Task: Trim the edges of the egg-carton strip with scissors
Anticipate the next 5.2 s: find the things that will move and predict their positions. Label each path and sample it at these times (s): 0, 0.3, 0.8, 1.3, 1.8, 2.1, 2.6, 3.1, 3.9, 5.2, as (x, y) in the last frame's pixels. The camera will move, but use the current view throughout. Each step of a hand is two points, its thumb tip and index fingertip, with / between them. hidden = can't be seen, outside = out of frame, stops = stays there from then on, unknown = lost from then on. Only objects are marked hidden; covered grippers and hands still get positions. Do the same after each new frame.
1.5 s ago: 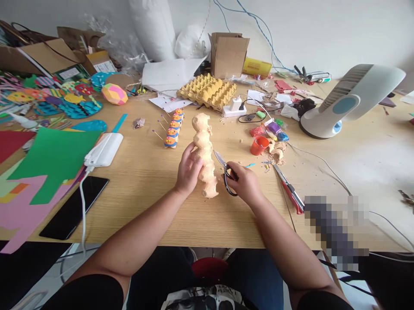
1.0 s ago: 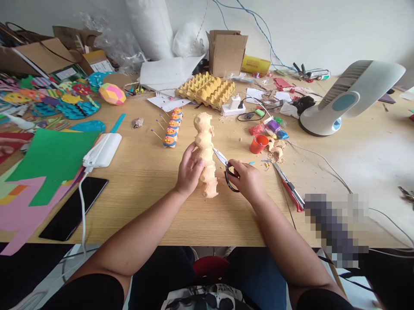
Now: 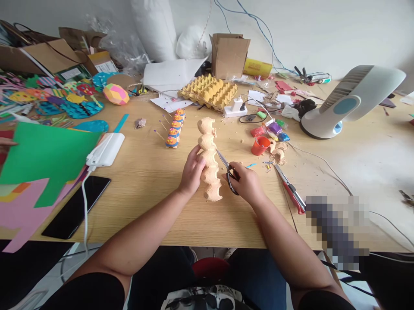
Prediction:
pale egg-carton strip: (210, 158) (210, 158) (211, 159) (211, 158) (211, 159) (211, 159) (203, 147) (203, 144) (203, 151) (216, 164)
left hand: (204, 157)/(206, 143) (205, 157)/(207, 144) (207, 158)/(210, 145) (205, 157)/(207, 144) (206, 158)/(208, 145) (207, 158)/(209, 144) (209, 160)/(197, 140) (211, 163)/(199, 142) (217, 170)/(201, 141) (213, 167)/(215, 152)

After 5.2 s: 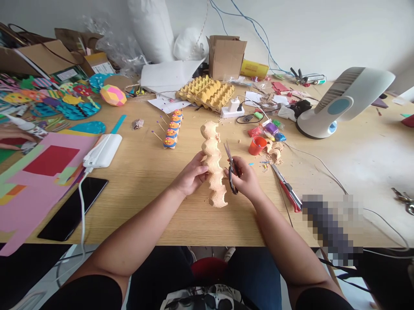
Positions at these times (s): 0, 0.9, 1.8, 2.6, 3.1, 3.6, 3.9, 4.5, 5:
pale egg-carton strip: (213, 164) (219, 167) (220, 170) (221, 170) (221, 171) (218, 166) (209, 161) (209, 162) (210, 170)
left hand: (210, 167)/(212, 152) (218, 174)/(217, 158) (220, 177)/(221, 160) (219, 175)/(219, 162) (217, 174)/(219, 162) (215, 167)/(216, 157) (204, 156)/(208, 147) (204, 160)/(208, 145) (204, 166)/(213, 153)
right hand: (223, 171)/(227, 163) (222, 171)/(224, 168) (222, 170)/(222, 167) (223, 167)/(223, 169) (223, 167)/(224, 169) (228, 163)/(227, 168) (221, 169)/(223, 169) (220, 169)/(225, 165) (223, 176)/(223, 166)

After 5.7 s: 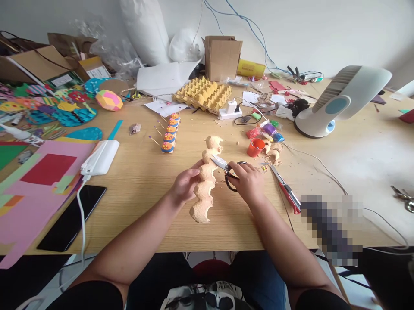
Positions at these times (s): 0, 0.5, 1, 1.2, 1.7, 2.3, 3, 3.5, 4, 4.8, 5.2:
left hand: (200, 170)/(211, 157) (202, 171)/(211, 155) (207, 174)/(210, 161) (208, 174)/(210, 161) (209, 170)/(211, 162) (203, 160)/(206, 153) stops
right hand: (228, 172)/(228, 166) (225, 171)/(229, 165) (224, 177)/(222, 165) (226, 177)/(222, 166) (226, 177)/(224, 172) (217, 180)/(217, 176) (233, 164)/(225, 167) (218, 176)/(218, 172) (218, 176)/(217, 177) (219, 178)/(219, 176) (219, 179)/(219, 180)

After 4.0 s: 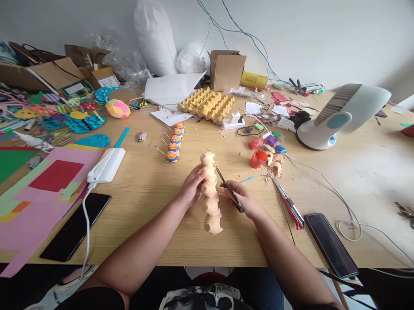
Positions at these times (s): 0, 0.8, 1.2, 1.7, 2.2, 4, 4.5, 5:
pale egg-carton strip: (210, 190) (210, 191) (211, 188) (212, 189) (213, 191) hidden (202, 210) (202, 210)
black-handled scissors: (228, 187) (226, 187) (225, 187) (225, 187) (227, 188) (246, 197) (258, 202) (258, 201)
right hand: (221, 188)/(220, 188) (222, 190)/(222, 187) (222, 191)/(221, 191) (221, 192)/(222, 192) (220, 190)/(226, 192) (239, 203)/(243, 205) (252, 212)/(258, 208) (255, 213)/(261, 207)

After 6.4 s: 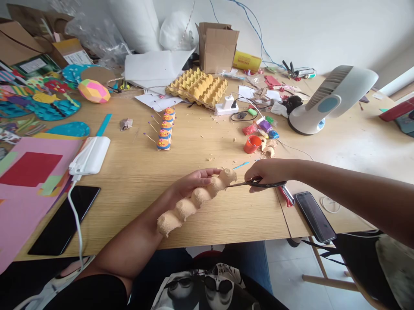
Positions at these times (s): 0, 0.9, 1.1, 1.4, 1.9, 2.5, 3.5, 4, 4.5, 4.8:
pale egg-carton strip: (199, 197) (200, 195) (199, 197) (198, 198) (199, 199) (199, 198) (199, 198) (201, 189) (205, 184) (208, 184)
black-handled scissors: (254, 183) (252, 181) (253, 182) (254, 186) (254, 188) (256, 187) (255, 188) (249, 180) (236, 160) (235, 158)
left hand: (215, 181)/(223, 173) (214, 178)/(224, 171) (214, 179)/(224, 172) (212, 181)/(225, 176) (213, 182)/(226, 176) (212, 181)/(225, 176) (214, 181)/(226, 176) (212, 170)/(219, 160) (210, 164)/(212, 150) (213, 167)/(213, 152)
right hand: (247, 195)/(260, 186) (249, 190)/(256, 185) (248, 192)/(257, 185) (249, 200)/(259, 190) (249, 202)/(260, 194) (251, 201)/(261, 193) (251, 199)/(263, 190) (240, 187)/(249, 184) (222, 163)/(230, 160) (220, 163)/(228, 156)

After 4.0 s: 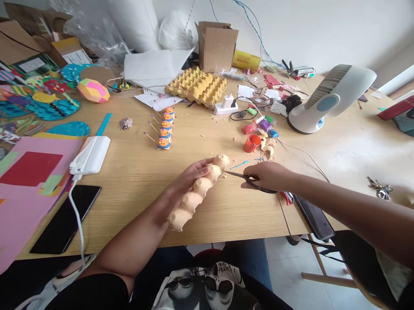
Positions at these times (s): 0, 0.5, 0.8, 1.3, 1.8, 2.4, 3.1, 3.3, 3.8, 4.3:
pale egg-carton strip: (201, 188) (205, 183) (208, 182) (207, 186) (203, 186) (206, 177) (186, 176) (185, 176) (185, 175) (191, 181)
black-handled scissors: (248, 178) (236, 159) (235, 157) (235, 160) (236, 161) (232, 158) (221, 163) (221, 164) (222, 165) (229, 162)
left hand: (212, 168)/(219, 159) (210, 163)/(212, 148) (213, 166)/(213, 151) (208, 159)/(212, 152) (208, 161)/(214, 155) (198, 153)/(202, 145) (193, 153)/(197, 159) (193, 152)/(198, 157) (193, 153)/(199, 156) (193, 156)/(199, 157)
right hand: (240, 185)/(248, 182) (222, 162)/(230, 159) (220, 161)/(228, 155) (224, 164)/(228, 156) (224, 165)/(228, 155) (221, 162)/(227, 156) (216, 166)/(218, 159) (216, 166)/(218, 159) (219, 166)/(219, 161) (220, 162)/(226, 159)

